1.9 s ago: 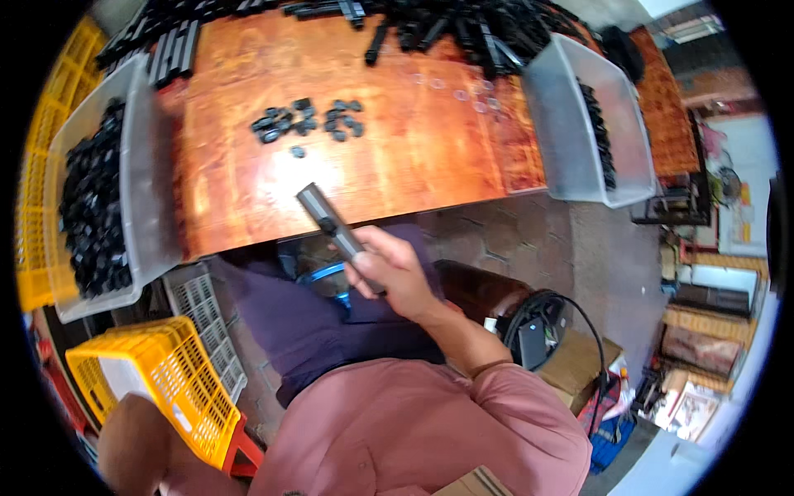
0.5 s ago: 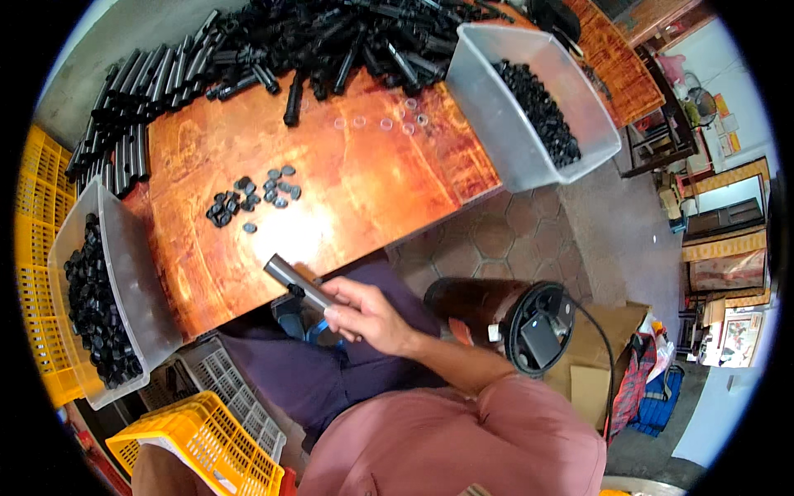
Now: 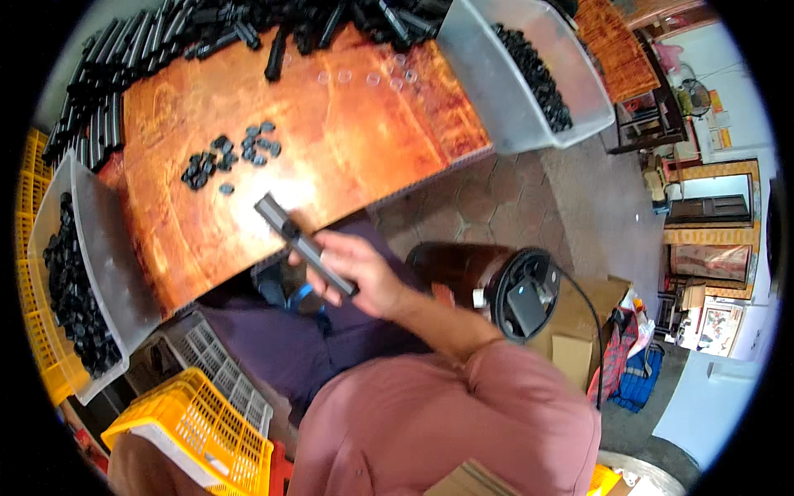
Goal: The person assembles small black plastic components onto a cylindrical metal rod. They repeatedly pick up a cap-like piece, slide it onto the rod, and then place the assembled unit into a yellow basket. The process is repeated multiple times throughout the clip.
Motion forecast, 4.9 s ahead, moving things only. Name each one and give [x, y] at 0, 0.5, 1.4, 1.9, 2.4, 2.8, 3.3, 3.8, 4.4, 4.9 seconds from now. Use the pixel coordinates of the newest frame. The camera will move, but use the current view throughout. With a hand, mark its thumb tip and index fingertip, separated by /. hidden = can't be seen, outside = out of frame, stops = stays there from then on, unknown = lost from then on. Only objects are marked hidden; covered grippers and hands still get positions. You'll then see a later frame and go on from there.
gray metal tube with side hole: [305, 244] [309, 229] [280, 294] [236, 265] [224, 268] stops
small black oval button: [226, 188] [226, 188] [226, 188] [226, 188] [236, 196] [225, 167] [239, 183] stops
right hand: [324, 255]/[295, 257] [327, 261]/[293, 238] [310, 308]/[304, 284] [275, 264]/[262, 248] [248, 196]/[245, 182] [243, 172]/[240, 157] [265, 148]/[264, 143] [313, 155]/[311, 149] [293, 174]/[293, 166] [369, 138]/[376, 132]

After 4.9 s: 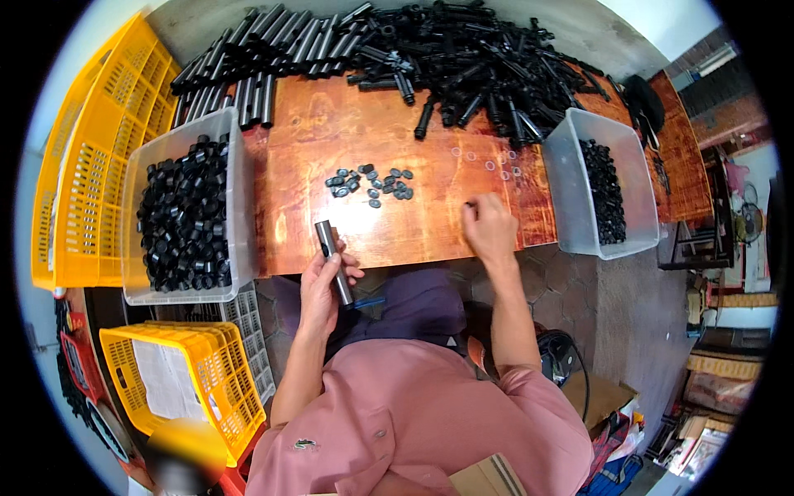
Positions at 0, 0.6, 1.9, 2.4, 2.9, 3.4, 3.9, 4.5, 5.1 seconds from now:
gray metal tube with side hole: [334, 263] [336, 264] [339, 265] [338, 259] [348, 256] [351, 259] [357, 257] [380, 264] [389, 267]
small black oval button: [375, 202] [375, 202] [375, 202] [374, 247] [373, 264] [372, 269] [378, 265] [384, 258] [390, 255]
left hand: [337, 254]/[344, 242] [338, 255]/[347, 246] [355, 260]/[352, 247] [359, 258]/[351, 242] [371, 260]/[362, 238] [372, 259]/[366, 241] [370, 253]/[371, 240] [379, 263]/[381, 241] [387, 269]/[390, 243]
right hand: [472, 205]/[478, 202] [390, 206]/[392, 199] [390, 230]/[391, 222] [379, 249]/[377, 243] [379, 268]/[375, 262] [385, 274]/[378, 256] [391, 271]/[388, 253] [393, 268]/[394, 248] [401, 263]/[398, 244]

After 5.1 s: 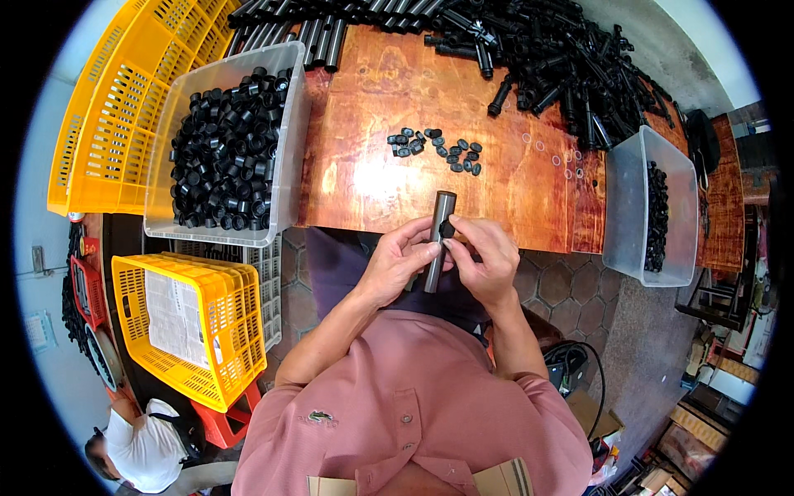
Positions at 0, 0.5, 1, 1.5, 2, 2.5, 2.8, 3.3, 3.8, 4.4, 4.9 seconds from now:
gray metal tube with side hole: [439, 241] [432, 240] [429, 238] [431, 245] [430, 243] [428, 247] [427, 248] [426, 251] [423, 249] [424, 253] [427, 259]
left hand: [437, 242]/[443, 216] [434, 239]/[440, 224] [430, 238]/[438, 217] [431, 245]/[439, 224] [425, 248]/[425, 216] [421, 253]/[417, 214] [423, 254]/[413, 214] [424, 263]/[413, 221] [419, 255]/[408, 222] [422, 259]/[410, 227] [421, 265]/[413, 234]
right hand: [452, 239]/[456, 219] [440, 245]/[440, 228] [445, 242]/[453, 228] [439, 245]/[428, 232] [430, 257]/[434, 232] [434, 260]/[430, 239] [432, 260]/[430, 238] [431, 266]/[435, 239] [425, 266]/[431, 233] [428, 266]/[432, 239] [430, 274]/[434, 246]

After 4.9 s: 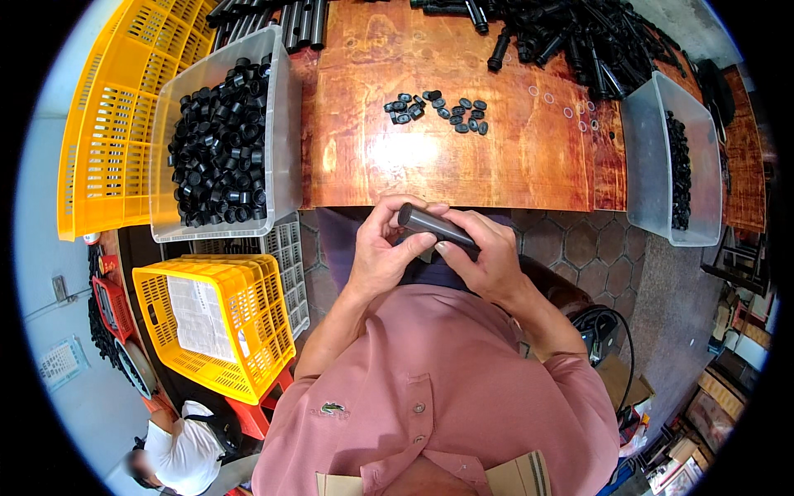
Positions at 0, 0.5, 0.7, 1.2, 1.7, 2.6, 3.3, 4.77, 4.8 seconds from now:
gray metal tube with side hole: [438, 228] [436, 229] [438, 230] [431, 236] [428, 286] [427, 259] [446, 201] [199, 312] [199, 308]
left hand: [433, 236]/[421, 204] [432, 238]/[420, 205] [432, 236]/[420, 207] [425, 244]/[414, 222] [425, 294]/[423, 281] [411, 258]/[414, 251] [379, 477]/outside [202, 311]/[209, 310] [203, 305]/[210, 306]
right hand: [443, 244]/[445, 214] [442, 241]/[444, 216] [445, 241]/[446, 218] [443, 248]/[438, 228] [439, 293]/[437, 282] [438, 273]/[432, 263] [447, 225]/[449, 195] [495, 145]/[496, 142] [494, 146]/[495, 142]

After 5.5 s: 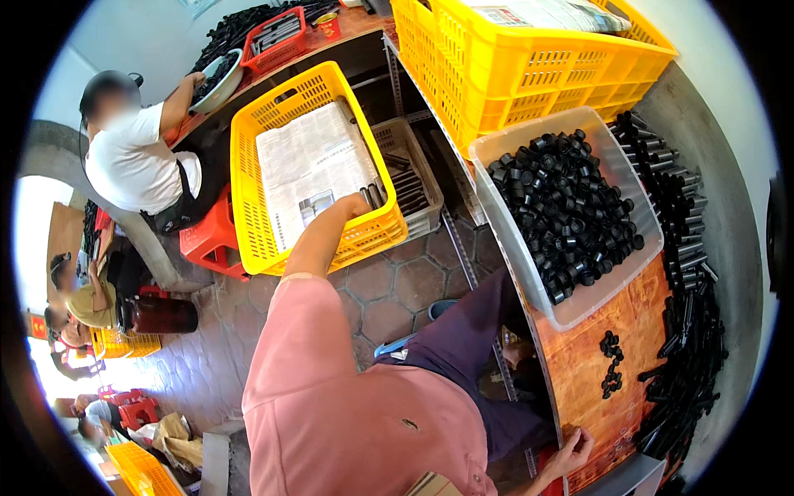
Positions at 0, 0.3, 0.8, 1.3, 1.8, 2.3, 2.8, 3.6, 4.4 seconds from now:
gray metal tube with side hole: [662, 249] [662, 249] [662, 249] [662, 249] [646, 230] [647, 248] [637, 336] [609, 334] [588, 342]
long black plastic insert: [652, 373] [652, 373] [652, 373] [652, 373] [652, 373] [652, 373] [652, 373] [652, 373] [624, 393]
left hand: [368, 216]/[362, 214] [374, 212]/[364, 212] [383, 135]/[381, 126] [661, 273]/[671, 259] [632, 255]/[635, 246] [632, 257]/[633, 245] [630, 333]/[631, 337] [592, 345]/[599, 331] [598, 318]/[603, 313]
right hand: [580, 431]/[580, 430] [581, 427]/[580, 425] [585, 421]/[582, 420] [588, 412]/[588, 411] [583, 406]/[585, 408] [587, 406]/[587, 408] [586, 408]/[588, 408] [626, 393]/[633, 391] [612, 406]/[621, 406]

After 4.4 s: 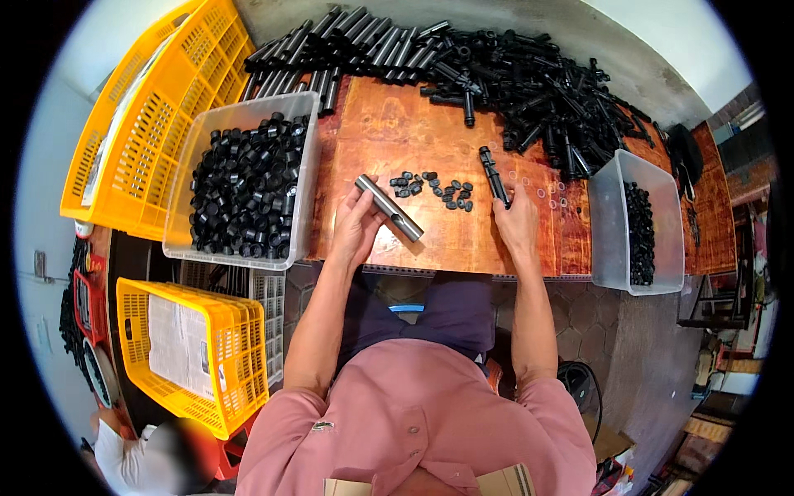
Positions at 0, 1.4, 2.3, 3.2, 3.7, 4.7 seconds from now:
gray metal tube with side hole: [390, 208] [383, 208] [384, 205] [403, 206] [469, 244] [487, 248]
long black plastic insert: [494, 177] [439, 244] [437, 263] [434, 263] [435, 308] [444, 290]
left hand: [368, 190]/[375, 179] [384, 206]/[394, 194] [379, 198]/[394, 190] [407, 221]/[431, 217] [455, 255]/[470, 263] [453, 284]/[462, 285]
right hand: [500, 197]/[509, 185] [448, 268]/[456, 251] [447, 285]/[456, 265] [434, 283]/[447, 263] [492, 220]/[496, 197] [512, 215]/[509, 201]

